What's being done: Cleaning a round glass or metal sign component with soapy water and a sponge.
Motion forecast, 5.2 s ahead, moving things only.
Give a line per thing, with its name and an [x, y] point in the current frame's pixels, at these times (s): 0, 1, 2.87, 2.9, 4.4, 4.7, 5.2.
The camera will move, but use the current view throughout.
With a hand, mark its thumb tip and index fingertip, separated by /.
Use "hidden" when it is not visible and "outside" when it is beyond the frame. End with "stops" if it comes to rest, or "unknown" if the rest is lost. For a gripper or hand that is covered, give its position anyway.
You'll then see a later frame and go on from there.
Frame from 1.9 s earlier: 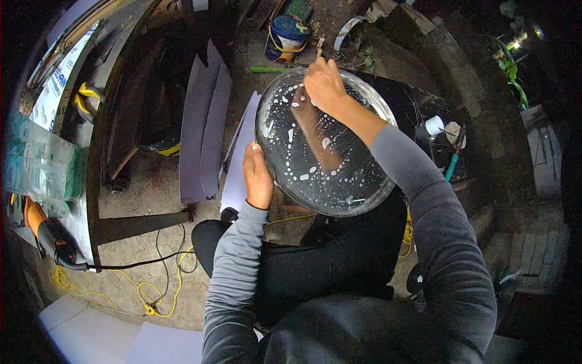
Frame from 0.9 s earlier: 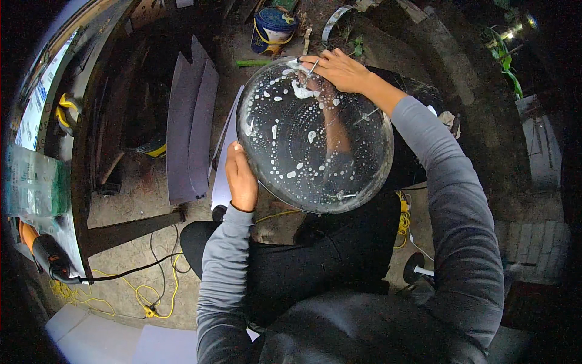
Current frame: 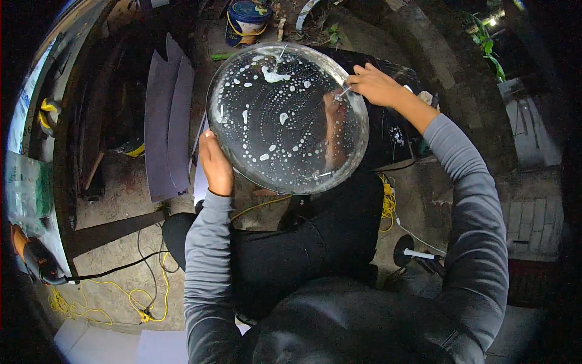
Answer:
round shiny metal sign disc: [287, 118] [287, 118] [287, 118] [287, 118] [281, 120] [278, 121] [271, 124]
small dark sponge: [347, 86] [356, 154] [220, 139] [217, 135] [232, 135] [228, 134] [207, 134]
left hand: [207, 133]/[220, 132] [207, 131]/[217, 133] [205, 134]/[219, 134] [206, 134]/[220, 135] [239, 134]/[239, 138] [242, 135]/[222, 126] [212, 137]/[205, 124]
right hand: [361, 91]/[355, 90] [367, 155]/[362, 156] [226, 143]/[216, 131] [225, 141]/[215, 128] [212, 104]/[208, 104] [223, 94]/[212, 102] [225, 139]/[220, 136]

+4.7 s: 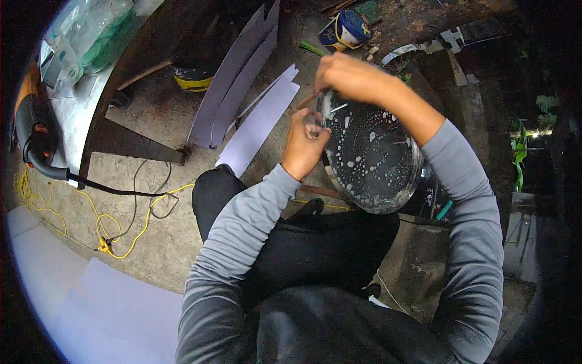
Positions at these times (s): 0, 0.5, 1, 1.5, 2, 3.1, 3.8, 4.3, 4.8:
round shiny metal sign disc: [370, 138] [370, 139] [374, 144] [376, 152] [372, 142] [381, 152] [371, 142] stops
small dark sponge: [315, 123] [299, 111] [315, 114] [321, 128] [326, 128] [331, 208] [337, 204] [384, 210] [366, 213]
left hand: [329, 131]/[310, 112] [308, 118]/[298, 101] [324, 119]/[321, 116] [321, 117]/[322, 113] [318, 117]/[320, 116] [324, 184]/[326, 181] [325, 170]/[303, 149] [313, 162]/[308, 142] [310, 157]/[308, 138]
right hand: [336, 88]/[322, 88] [323, 127]/[319, 122] [332, 196]/[335, 189] [340, 211]/[342, 204] [363, 161]/[356, 154] [330, 215]/[331, 211] [339, 206]/[343, 205] [386, 214]/[388, 213] [359, 211]/[359, 209]

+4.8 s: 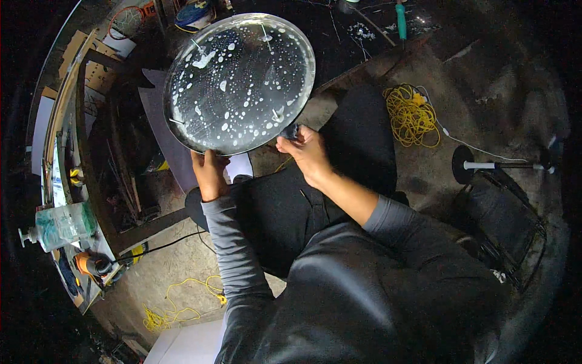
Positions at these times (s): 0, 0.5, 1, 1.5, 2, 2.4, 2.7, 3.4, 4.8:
round shiny metal sign disc: [239, 85] [241, 84] [243, 84] [246, 84] [249, 83] [250, 84] [251, 86] [254, 86] [257, 95]
small dark sponge: [290, 132] [299, 126] [320, 90] [294, 134] [305, 49] [301, 100] [305, 56] [339, 67] [335, 67]
left hand: [210, 147]/[202, 138] [221, 145]/[199, 139] [210, 145]/[194, 136] [202, 141]/[194, 131] [212, 147]/[202, 147] [234, 141]/[229, 142] [232, 146]/[223, 140] [233, 145]/[222, 142] [206, 149]/[201, 138]
right hand: [277, 139]/[279, 136] [291, 131]/[299, 131] [318, 93]/[322, 87] [294, 134]/[300, 130] [315, 59]/[309, 53] [309, 93]/[313, 91] [311, 59]/[314, 58] [342, 67]/[341, 61] [335, 69]/[334, 62]

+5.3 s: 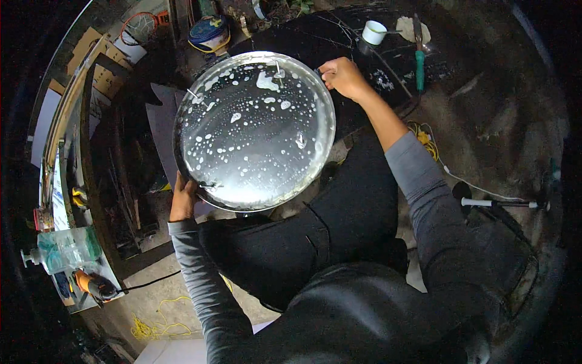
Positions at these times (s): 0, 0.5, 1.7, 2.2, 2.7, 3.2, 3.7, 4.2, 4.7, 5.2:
round shiny metal sign disc: [255, 131] [251, 134] [244, 136] [242, 136] [240, 136] stops
small dark sponge: [320, 73] [273, 52] [307, 84] [305, 98] [264, 61] [258, 60] [316, 118] [271, 190] [258, 195] [261, 188]
right hand: [322, 75]/[317, 72] [276, 53]/[270, 52] [309, 82]/[309, 84] [310, 95]/[311, 96] [271, 58]/[265, 57] [260, 58]/[257, 56] [320, 115]/[320, 110] [280, 190]/[277, 189] [264, 197]/[259, 195] [261, 182]/[257, 182]

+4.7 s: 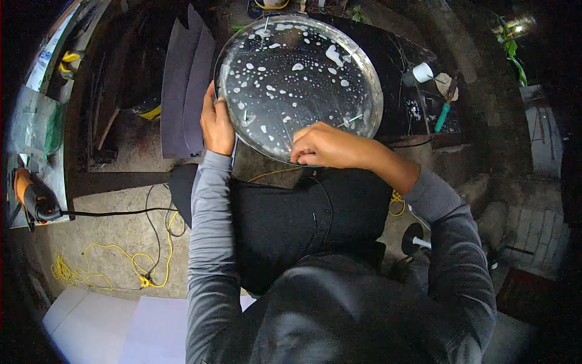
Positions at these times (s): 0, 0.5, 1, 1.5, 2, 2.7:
small dark sponge: [296, 159] [303, 154] [305, 129] [271, 120] [249, 89] [391, 82]
left hand: [219, 99]/[214, 85] [220, 97]/[213, 81] [219, 97]/[213, 81] [220, 98]/[214, 82] [221, 96]/[214, 81] [238, 134]/[219, 111]
right hand: [303, 164]/[296, 161] [307, 148]/[302, 146] [307, 130]/[309, 124] [278, 118]/[274, 115] [251, 91]/[247, 87] [391, 88]/[392, 74]

